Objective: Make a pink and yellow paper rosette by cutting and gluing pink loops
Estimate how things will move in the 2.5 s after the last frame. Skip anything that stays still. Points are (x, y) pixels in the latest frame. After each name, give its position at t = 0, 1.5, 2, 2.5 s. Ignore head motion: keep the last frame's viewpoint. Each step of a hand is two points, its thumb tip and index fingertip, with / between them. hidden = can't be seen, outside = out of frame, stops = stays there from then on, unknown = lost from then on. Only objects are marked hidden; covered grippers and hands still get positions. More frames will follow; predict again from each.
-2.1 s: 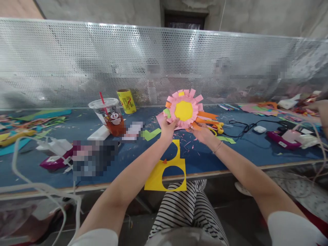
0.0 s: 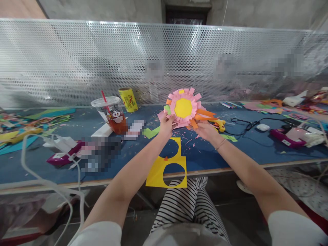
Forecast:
pink and yellow paper rosette with orange ribbons: (183, 108) (177, 115) (179, 114) (180, 114)
left hand: (175, 115)/(169, 111) (169, 116)/(169, 115) unknown
right hand: (195, 125)/(195, 118) (200, 120)/(204, 125) (208, 118)/(207, 120) (219, 112)/(220, 114)

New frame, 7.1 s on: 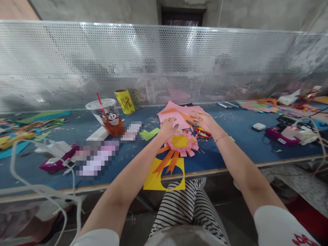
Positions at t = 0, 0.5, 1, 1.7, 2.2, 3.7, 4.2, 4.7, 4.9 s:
large pink paper sheet: (173, 120) (173, 120) (173, 120) (173, 120) (173, 120) (172, 122) (163, 111) (154, 98) (148, 93)
red and yellow handled scissors: (202, 131) (202, 131) (202, 131) (202, 131) hidden hidden (197, 126) (195, 119) (196, 119)
left hand: (177, 125)/(177, 120) (187, 124)/(186, 122) (181, 121)/(182, 122) (168, 129)/(165, 129) (165, 129)/(164, 123) (163, 125)/(162, 124) unknown
right hand: (195, 113)/(192, 112) (188, 118)/(182, 112) (184, 123)/(178, 118) (184, 133)/(184, 134) unknown

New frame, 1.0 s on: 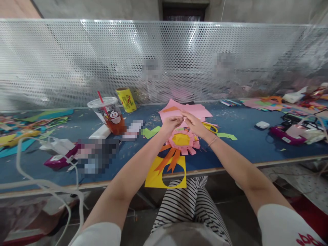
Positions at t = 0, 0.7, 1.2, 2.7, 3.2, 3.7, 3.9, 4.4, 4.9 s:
large pink paper sheet: (172, 118) (172, 118) (172, 118) (173, 120) (164, 109) (155, 96) (149, 91) (155, 83) (158, 84)
red and yellow handled scissors: (207, 126) (207, 126) hidden hidden (198, 125) (197, 117) (197, 117) (189, 116) (191, 116)
left hand: (182, 119)/(183, 120) (170, 128)/(166, 127) (166, 127)/(165, 122) (164, 123)/(163, 122) unknown
right hand: (185, 121)/(179, 116) (185, 131)/(185, 132) unknown

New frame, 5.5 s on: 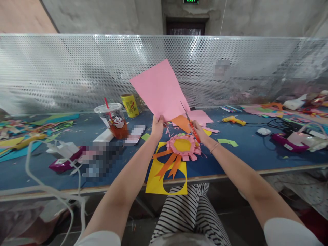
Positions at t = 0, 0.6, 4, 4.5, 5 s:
large pink paper sheet: (160, 91) (160, 91) (174, 98) hidden hidden
left hand: (164, 115)/(163, 115) (164, 115)/(162, 115) (170, 118)/(168, 121) unknown
right hand: (187, 126)/(192, 127) (187, 126)/(192, 128) (190, 122)/(191, 127) (192, 119)/(192, 126) unknown

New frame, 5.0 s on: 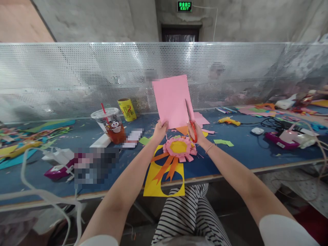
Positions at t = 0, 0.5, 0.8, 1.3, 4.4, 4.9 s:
large pink paper sheet: hidden hidden (178, 105) (178, 105) (188, 116) (189, 118)
red and yellow handled scissors: (192, 122) (193, 120) (193, 121) (193, 121) (202, 116) (205, 115)

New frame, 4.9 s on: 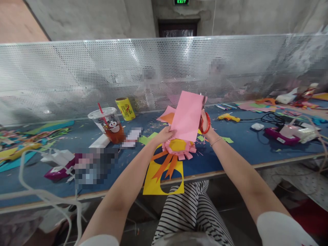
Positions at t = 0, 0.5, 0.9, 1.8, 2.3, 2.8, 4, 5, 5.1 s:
large pink paper sheet: (187, 116) (187, 117) (187, 117) (169, 122) (166, 123) stops
red and yellow handled scissors: (203, 113) (204, 112) (206, 111) (203, 126) (207, 128) (207, 128) (201, 120) (182, 126) (182, 126)
narrow pink paper strip: hidden hidden hidden (189, 133) (189, 129) (177, 124) (166, 116) (177, 116) (177, 116)
right hand: (204, 110)/(193, 109) (205, 109)/(193, 109) (205, 110)/(195, 111) (201, 126)/(203, 123) (195, 130)/(196, 131) (181, 127)/(180, 128) (200, 125)/(206, 123) (182, 134)/(186, 129) (182, 133)/(186, 129)

